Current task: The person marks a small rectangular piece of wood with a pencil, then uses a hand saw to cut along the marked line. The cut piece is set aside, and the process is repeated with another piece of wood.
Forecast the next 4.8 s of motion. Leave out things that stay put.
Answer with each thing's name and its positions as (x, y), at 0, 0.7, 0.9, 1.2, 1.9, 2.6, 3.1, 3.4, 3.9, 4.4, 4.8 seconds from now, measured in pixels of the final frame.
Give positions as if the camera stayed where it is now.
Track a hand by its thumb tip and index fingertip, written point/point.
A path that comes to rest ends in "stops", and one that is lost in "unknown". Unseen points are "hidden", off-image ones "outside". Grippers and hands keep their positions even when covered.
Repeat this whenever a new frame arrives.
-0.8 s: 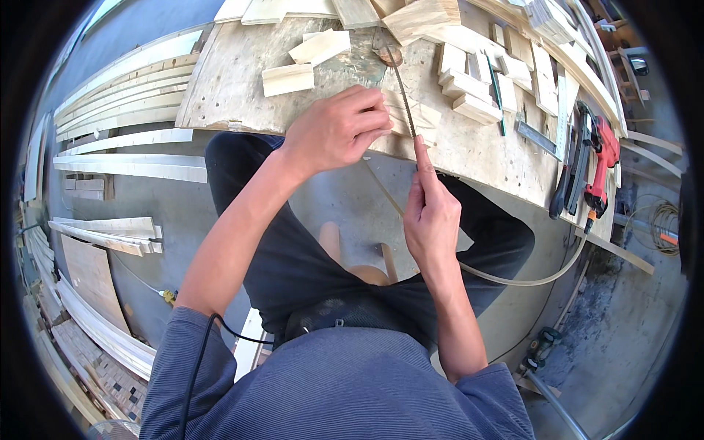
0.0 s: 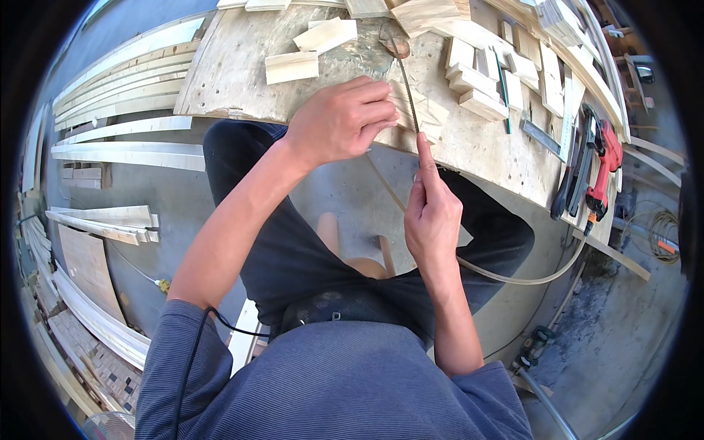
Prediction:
narrow hand saw: (412, 104) (425, 105) (445, 104) (452, 108) (449, 108) (450, 122) (448, 116) (453, 151) (455, 144) (458, 126) (455, 122)
small pencil-marked wood piece: (416, 114) (426, 121) (445, 114) (452, 112) (452, 114) (454, 116) (452, 114) (453, 116) (455, 115) (459, 123) (459, 119)
left hand: (389, 124)/(385, 117) (401, 131)/(395, 125) (419, 129)/(419, 123) (426, 121)/(427, 115) (425, 120)/(427, 116) (425, 120)/(426, 114) (425, 118)/(425, 114) (428, 121)/(427, 116) (428, 120)/(428, 113) (441, 131)/(437, 123) (436, 127)/(436, 121)
right hand: (418, 186)/(423, 132) (423, 189)/(433, 141) (442, 183)/(456, 136) (447, 186)/(461, 141) (447, 189)/(458, 140) (450, 200)/(461, 155) (447, 198)/(455, 154) (449, 218)/(458, 175) (450, 216)/(459, 175) (453, 202)/(463, 158) (452, 194)/(462, 152)

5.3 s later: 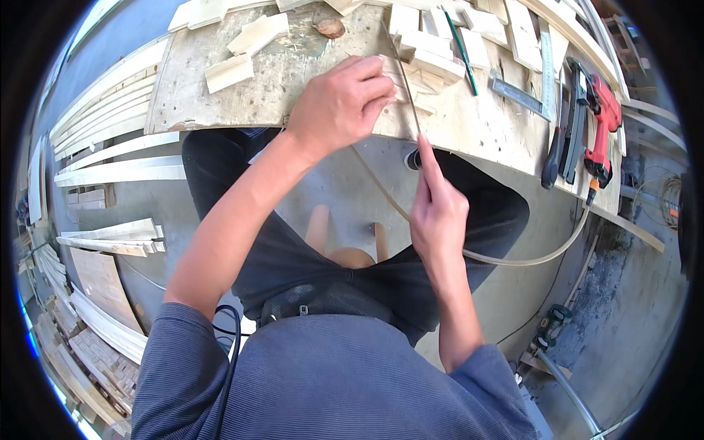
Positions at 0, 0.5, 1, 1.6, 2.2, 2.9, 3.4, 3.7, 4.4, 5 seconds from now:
narrow hand saw: (411, 102) (411, 94) (415, 102) (424, 143) (433, 179) (431, 170) (434, 177) (433, 181) (494, 137) (443, 119)
small pencil-marked wood piece: (411, 88) (411, 85) (412, 85) (410, 88) (411, 86) (415, 87) (414, 91) (415, 88) (408, 98) (387, 109)
left hand: (390, 94)/(383, 92) (391, 95)/(384, 93) (387, 98)/(387, 93) (388, 97)/(384, 94) (390, 97)/(386, 95) (389, 99)/(387, 94) (392, 98)/(387, 96) (389, 99)/(388, 95) (380, 119)/(378, 89) (364, 141)/(369, 117)
right hand: (425, 186)/(424, 139) (420, 175)/(423, 126) (426, 185)/(426, 139) (431, 216)/(435, 173) (439, 249)/(444, 217) (436, 247)/(440, 212) (439, 252)/(445, 214) (439, 254)/(443, 219) (470, 209)/(490, 181) (433, 211)/(449, 169)

